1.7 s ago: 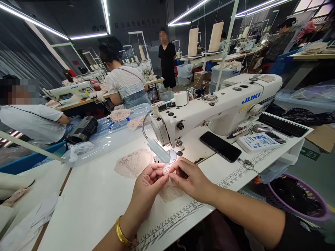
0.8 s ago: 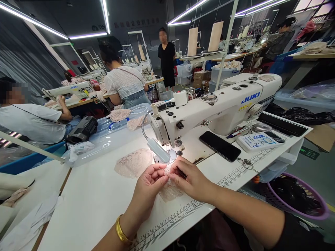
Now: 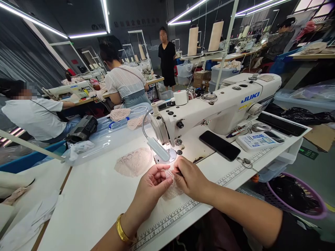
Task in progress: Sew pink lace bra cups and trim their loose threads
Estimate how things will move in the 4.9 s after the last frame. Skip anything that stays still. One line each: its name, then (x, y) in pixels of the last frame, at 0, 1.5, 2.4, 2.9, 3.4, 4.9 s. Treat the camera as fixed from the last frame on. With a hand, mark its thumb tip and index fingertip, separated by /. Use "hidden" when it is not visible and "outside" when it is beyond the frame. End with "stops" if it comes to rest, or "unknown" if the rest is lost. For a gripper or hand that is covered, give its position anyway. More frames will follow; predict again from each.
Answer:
dark metal thread snips: hidden (184, 168) (184, 167) (181, 161) (182, 161) (178, 182)
left hand: (174, 177)/(171, 168) (167, 177)/(163, 172) (164, 178)/(165, 181) (164, 173)/(163, 182) (163, 171)/(162, 180) (166, 171)/(165, 180)
right hand: (173, 173)/(177, 176) (187, 170)/(185, 173) (174, 172)/(176, 176) (170, 165)/(175, 168) (171, 165)/(175, 168) (173, 176)/(168, 179)

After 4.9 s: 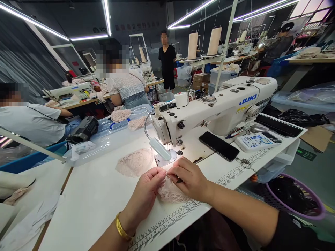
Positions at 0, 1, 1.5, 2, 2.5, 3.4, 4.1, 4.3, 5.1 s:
pink lace bra cup: (171, 189) (171, 187) (171, 194) (169, 187) (169, 188) (171, 186) (171, 181) stops
dark metal thread snips: (180, 181) (184, 175) (180, 190) (186, 166) (187, 162) (190, 196) (185, 173) (182, 174) (184, 170)
left hand: (167, 170)/(166, 179) (166, 169)/(167, 179) (167, 170)/(166, 180) (162, 168)/(160, 178) (164, 170)/(164, 176) (160, 174)/(164, 172) (167, 171)/(160, 169) stops
right hand: (174, 175)/(169, 178) (176, 171)/(178, 174) (184, 177)/(180, 181) (176, 173)/(175, 165) (173, 170)/(176, 164) (184, 177)/(176, 186) (176, 174)/(174, 176) (173, 174)/(173, 176) (175, 171)/(179, 174)

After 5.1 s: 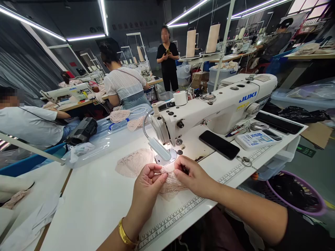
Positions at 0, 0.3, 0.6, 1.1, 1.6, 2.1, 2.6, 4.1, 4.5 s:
pink lace bra cup: (172, 182) (169, 185) (167, 180) (173, 185) (172, 193) (171, 190) (172, 190) (173, 196) (172, 195)
dark metal thread snips: (185, 169) (182, 184) (184, 180) (188, 172) (185, 166) (186, 166) (185, 163) (183, 170) (184, 167)
left hand: (168, 172)/(161, 169) (167, 172)/(161, 169) (158, 166)/(151, 164) (165, 177)/(166, 169) (171, 180)/(167, 186) (168, 173)/(169, 180) (170, 173)/(171, 181) (169, 179)/(170, 185) (170, 175)/(169, 182)
right hand: (175, 171)/(180, 174) (181, 184)/(179, 183) (193, 188)/(193, 190) (176, 173)/(177, 176) (174, 169)/(179, 173) (176, 167)/(176, 168) (172, 168)/(172, 165) (172, 182)/(171, 170) (173, 179)/(174, 168)

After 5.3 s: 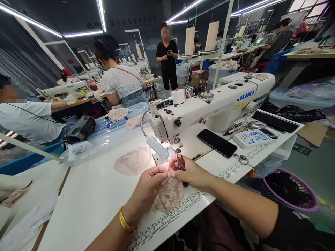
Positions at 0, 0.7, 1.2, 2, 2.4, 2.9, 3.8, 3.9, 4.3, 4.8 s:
dark metal thread snips: (181, 164) (185, 164) (186, 169) (184, 164) (183, 164) (183, 164) (179, 178) (180, 175) (183, 169) (183, 166)
left hand: (170, 173)/(168, 178) (169, 181)/(167, 183) (175, 183)/(172, 175) (167, 171)/(165, 171) (168, 174)/(169, 175) (165, 168)/(165, 176) (169, 174)/(170, 181) (170, 173)/(170, 183) (169, 172)/(166, 185) (170, 173)/(166, 186)
right hand: (170, 176)/(171, 166) (172, 170)/(169, 168) (172, 175)/(172, 175) (171, 167)/(175, 169) (170, 168)/(173, 169) (170, 165)/(173, 169) (173, 174)/(174, 177) (173, 174)/(175, 176) (173, 171)/(176, 173) (173, 172)/(177, 173)

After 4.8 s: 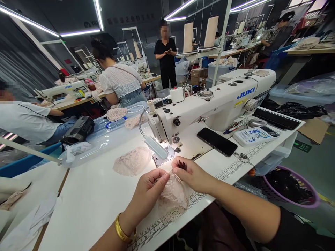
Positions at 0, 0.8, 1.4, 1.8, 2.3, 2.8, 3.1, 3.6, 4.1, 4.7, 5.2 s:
pink lace bra cup: (173, 195) (171, 197) (172, 199) (173, 197) (173, 200) (174, 198) (173, 198) (174, 208) (175, 210) (151, 222) (172, 187)
dark metal thread snips: (182, 166) (181, 171) (180, 174) (181, 168) (181, 172) (197, 151) stops
left hand: (170, 174)/(166, 187) (168, 172)/(168, 184) (168, 173)/(169, 186) (170, 175)/(168, 189) (169, 175)/(169, 186) (169, 177)/(165, 190) (169, 175)/(168, 186) (172, 184)/(174, 182) (162, 224)/(174, 217) (167, 183)/(164, 191) (162, 168)/(169, 174)
right hand: (172, 172)/(177, 173) (172, 174)/(173, 175) (171, 175)/(173, 178) (172, 173)/(176, 174) (170, 175)/(174, 177) (186, 160)/(186, 162) (176, 174)/(174, 166) (180, 181)/(178, 184) (190, 212)/(179, 218) (172, 182)/(173, 185) (174, 160)/(174, 161)

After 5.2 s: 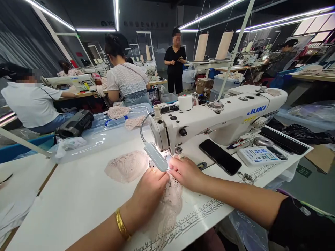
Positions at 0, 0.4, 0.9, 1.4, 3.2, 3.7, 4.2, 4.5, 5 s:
pink lace bra cup: (167, 202) (165, 200) (161, 197) (161, 198) (168, 177) stops
left hand: (159, 179)/(165, 186) (164, 178)/(165, 182) (163, 174)/(166, 174) (163, 174)/(166, 174) (169, 167)/(168, 169) (162, 176)/(169, 183) unknown
right hand: (173, 170)/(173, 171) (173, 169)/(172, 174) (175, 165)/(172, 171) (175, 163)/(172, 170) (172, 164)/(171, 168) (178, 171)/(174, 179) (178, 169)/(174, 177) (179, 167)/(173, 175) (181, 172)/(180, 178)

